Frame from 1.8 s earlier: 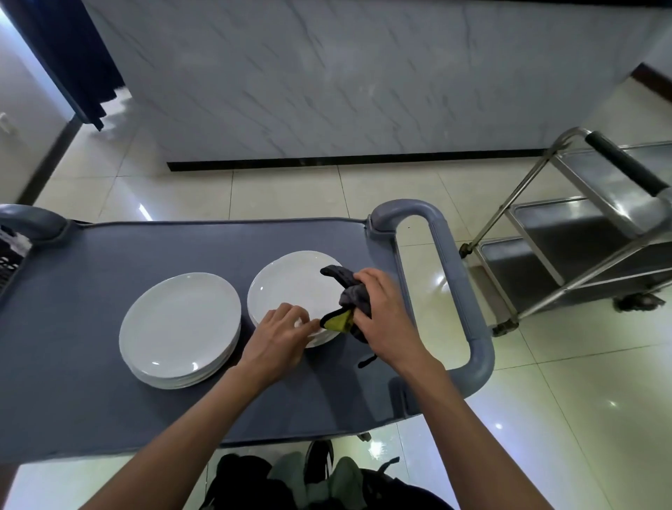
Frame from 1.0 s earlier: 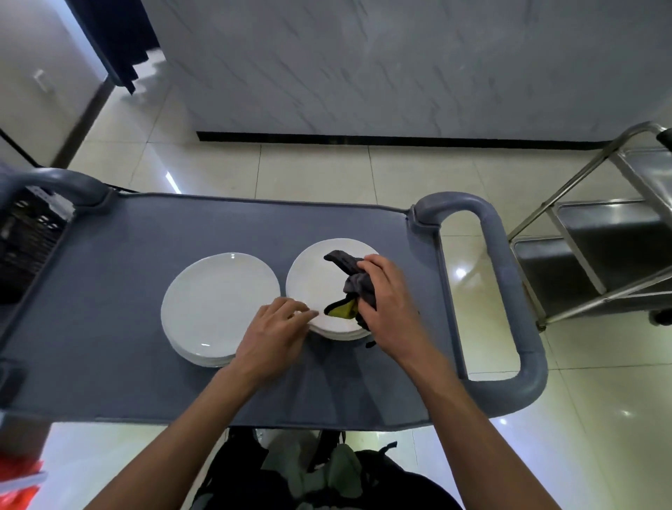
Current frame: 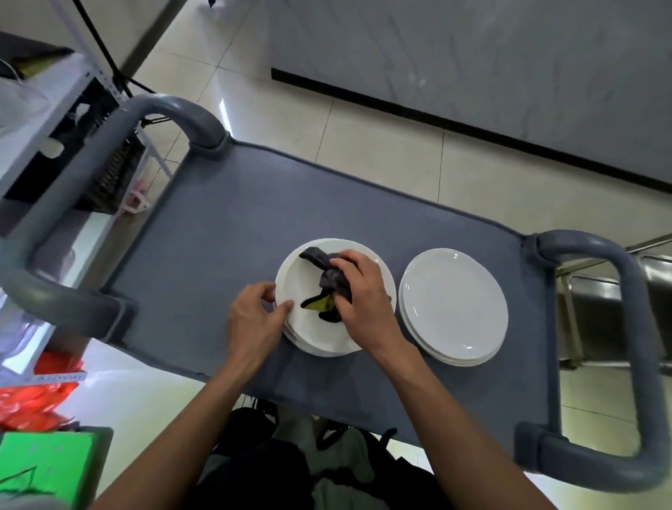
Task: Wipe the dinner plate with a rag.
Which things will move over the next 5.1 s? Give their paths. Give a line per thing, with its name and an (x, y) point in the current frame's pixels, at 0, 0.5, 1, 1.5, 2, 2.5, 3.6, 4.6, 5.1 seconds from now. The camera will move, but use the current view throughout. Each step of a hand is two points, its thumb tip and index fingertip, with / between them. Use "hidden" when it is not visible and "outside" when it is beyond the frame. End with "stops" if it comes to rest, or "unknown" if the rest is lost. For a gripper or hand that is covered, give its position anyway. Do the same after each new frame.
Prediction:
dark grey and yellow rag: (327, 283) (332, 286) (334, 285) (331, 288) (323, 267) (345, 235) (356, 244) (313, 249) (345, 231)
white dinner plate: (333, 294) (336, 295) (337, 291) (337, 291) (333, 297) (321, 265) (321, 247) (328, 261) (322, 270)
left hand: (289, 302)/(279, 288) (288, 302)/(286, 293) (288, 287)/(293, 281) (289, 290)/(305, 274) (288, 300)/(310, 280) (273, 285)/(286, 255) (271, 270)/(283, 243) (271, 278)/(292, 253) (267, 284)/(286, 257)
right hand: (343, 295)/(336, 262) (328, 320)/(336, 285) (331, 315)/(343, 281) (326, 320)/(349, 281) (325, 295)/(333, 259) (349, 263)/(359, 221) (365, 278)/(374, 237) (313, 282)/(308, 245) (353, 246)/(359, 206)

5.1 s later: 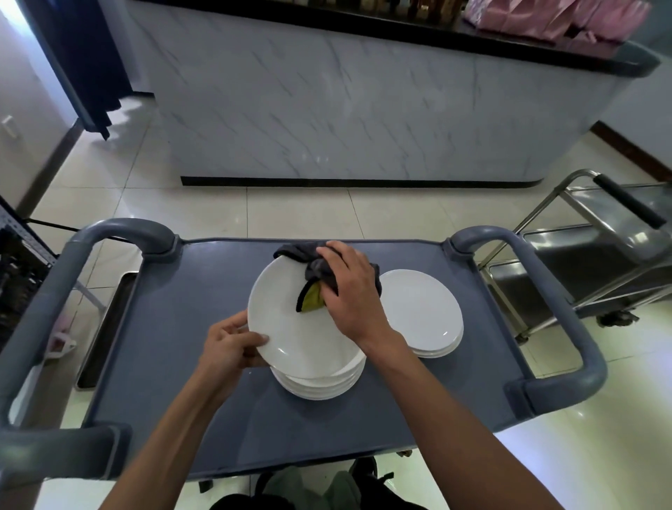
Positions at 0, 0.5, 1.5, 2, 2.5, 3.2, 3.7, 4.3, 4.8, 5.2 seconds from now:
dark grey and yellow rag: (318, 273) (310, 284) (313, 278) (324, 273) (332, 288) (323, 336) (320, 314) (305, 291) (310, 294) (331, 271)
white dinner plate: (308, 314) (285, 282) (303, 308) (306, 305) (317, 302) (310, 302) (285, 300) (305, 313) (320, 340) (298, 309)
left hand: (267, 342)/(275, 314) (255, 323)/(255, 297) (267, 341)/(271, 311) (268, 315)/(277, 303) (278, 285)/(301, 316) (268, 295)/(284, 294) (256, 303)/(255, 286) (279, 313)/(279, 294) (302, 327)/(305, 303) (264, 313)/(267, 289)
right hand: (328, 283)/(322, 251) (310, 319)/(307, 286) (315, 303)/(324, 252) (327, 297)/(340, 254) (342, 299)/(353, 272) (335, 329)/(336, 318) (342, 330)/(337, 293) (314, 317)/(320, 277) (325, 306)/(317, 277) (341, 278)/(342, 253)

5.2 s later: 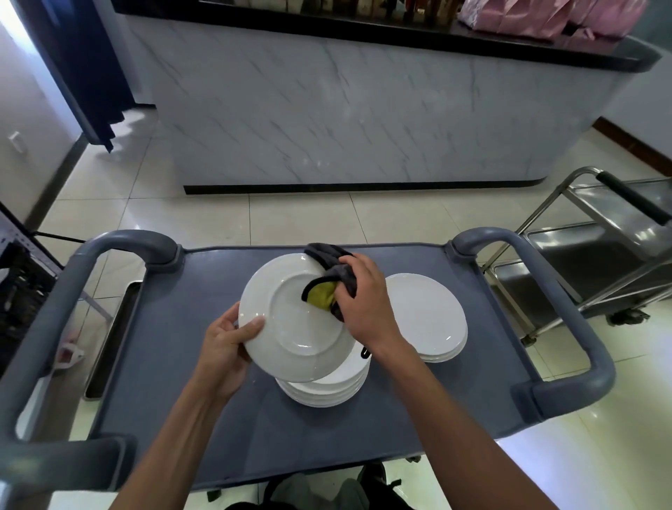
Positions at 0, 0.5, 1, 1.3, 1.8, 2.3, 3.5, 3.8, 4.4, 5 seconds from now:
dark grey and yellow rag: (331, 278) (315, 294) (316, 302) (327, 277) (305, 282) (392, 281) (492, 315) (488, 322) (466, 315) (353, 324)
white dinner plate: (298, 317) (282, 288) (279, 291) (302, 313) (314, 336) (341, 298) (411, 310) (412, 312) (420, 313) (420, 313)
left hand: (264, 322)/(267, 297) (250, 301)/(250, 281) (242, 303)/(245, 285) (271, 316)/(273, 296) (295, 329)/(296, 305) (333, 304)/(335, 286) (428, 341)/(442, 329) (431, 355)/(441, 343) (425, 356)/(432, 343) (289, 346)/(274, 338)
right hand: (340, 284)/(341, 259) (323, 315)/(324, 287) (330, 321)/(328, 292) (338, 284)/(338, 260) (319, 289)/(315, 264) (402, 284)/(402, 262) (500, 319)/(499, 299) (497, 326)/(494, 307) (478, 320)/(474, 300) (368, 326)/(359, 304)

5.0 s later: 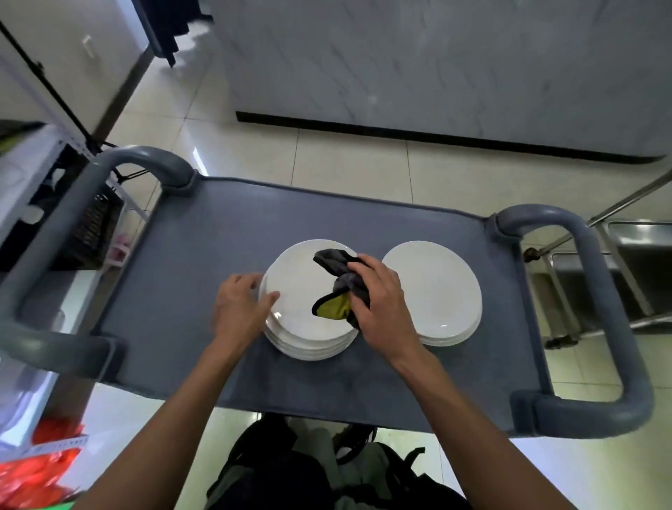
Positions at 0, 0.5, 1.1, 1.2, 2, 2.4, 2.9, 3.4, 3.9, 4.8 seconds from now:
dark grey and yellow rag: (340, 286) (296, 286) (310, 290) (309, 292) (297, 294) (319, 247) (354, 254) (390, 252) (386, 224) (410, 231)
white dinner plate: (312, 290) (316, 289) (313, 289) (313, 290) (308, 301) (311, 285) (347, 235) (375, 242) (393, 264) (417, 285)
left hand: (276, 294)/(264, 282) (275, 300)/(267, 294) (270, 302)/(274, 293) (270, 303)/(273, 295) (268, 313)/(284, 293) (272, 305)/(283, 276) (310, 270)/(315, 243) (335, 276)/(339, 244) (353, 287)/(358, 256) (373, 303)/(387, 273)
right hand: (356, 292)/(351, 266) (310, 293)/(307, 270) (309, 314)/(322, 279) (309, 314)/(326, 277) (306, 317)/(304, 281) (331, 267)/(328, 231) (367, 280)/(358, 245) (419, 272)/(405, 236) (402, 247)/(388, 214) (428, 246)/(422, 214)

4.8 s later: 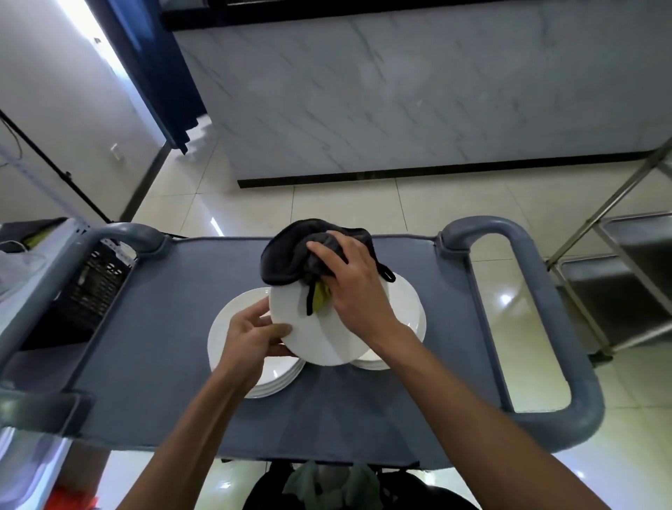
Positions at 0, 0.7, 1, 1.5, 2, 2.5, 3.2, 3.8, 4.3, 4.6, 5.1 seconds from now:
dark grey and yellow rag: (310, 258) (301, 284) (304, 288) (298, 266) (288, 270) (249, 275) (230, 318) (260, 338) (227, 295) (213, 300) (217, 290)
white dinner plate: (327, 307) (282, 271) (287, 284) (302, 310) (285, 309) (239, 302) (220, 305) (233, 285) (218, 301) (213, 306) (210, 327)
left hand: (289, 330)/(297, 299) (257, 317)/(254, 287) (253, 326)/(253, 296) (264, 332)/(270, 300) (247, 331)/(254, 300) (208, 310)/(215, 294) (213, 304)/(226, 313) (195, 287)/(207, 276) (190, 304)/(200, 288) (182, 310)/(196, 295) (188, 320)/(204, 302)
right hand: (330, 270)/(318, 241) (311, 317)/(302, 283) (319, 311)/(318, 270) (316, 287)/(323, 236) (300, 293)/(306, 231) (265, 291)/(270, 254) (240, 318)/(250, 289) (274, 347)/(273, 301) (238, 313)/(248, 274) (220, 326)/(228, 280) (223, 305)/(225, 269)

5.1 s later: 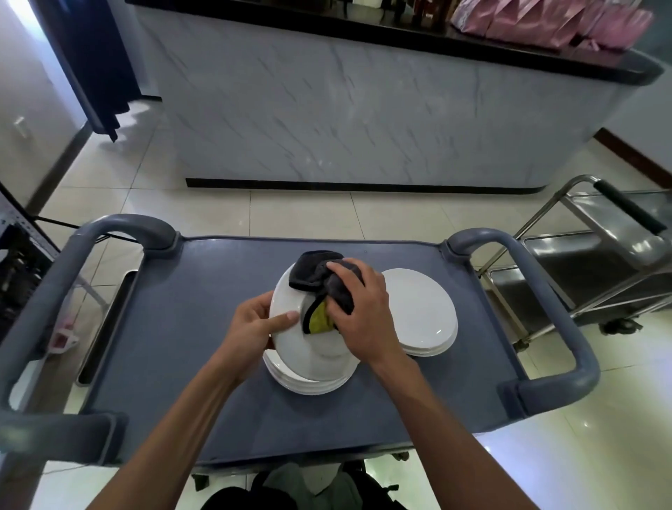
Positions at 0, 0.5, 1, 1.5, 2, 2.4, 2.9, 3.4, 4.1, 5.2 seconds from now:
dark grey and yellow rag: (322, 285) (324, 264) (317, 272) (300, 290) (317, 261) (300, 273) (366, 291) (450, 302) (495, 324) (471, 317)
white dinner plate: (318, 321) (304, 305) (273, 272) (271, 274) (309, 310) (298, 312) (306, 290) (405, 264) (433, 299) (424, 309)
left hand: (298, 315)/(304, 298) (273, 306)/(276, 285) (242, 288)/(242, 270) (241, 288)/(241, 274) (283, 307)/(288, 288) (271, 306)/(276, 287) (276, 293)/(279, 277) (386, 273)/(398, 277) (420, 326)/(440, 313) (418, 350)/(426, 335)
right hand: (329, 299)/(331, 264) (334, 270)/(330, 242) (322, 297)/(325, 265) (312, 308)/(312, 276) (326, 264)/(328, 235) (311, 294)/(306, 260) (372, 296)/(375, 269) (457, 310)/(464, 280) (503, 336)/(503, 305) (477, 325)/(477, 293)

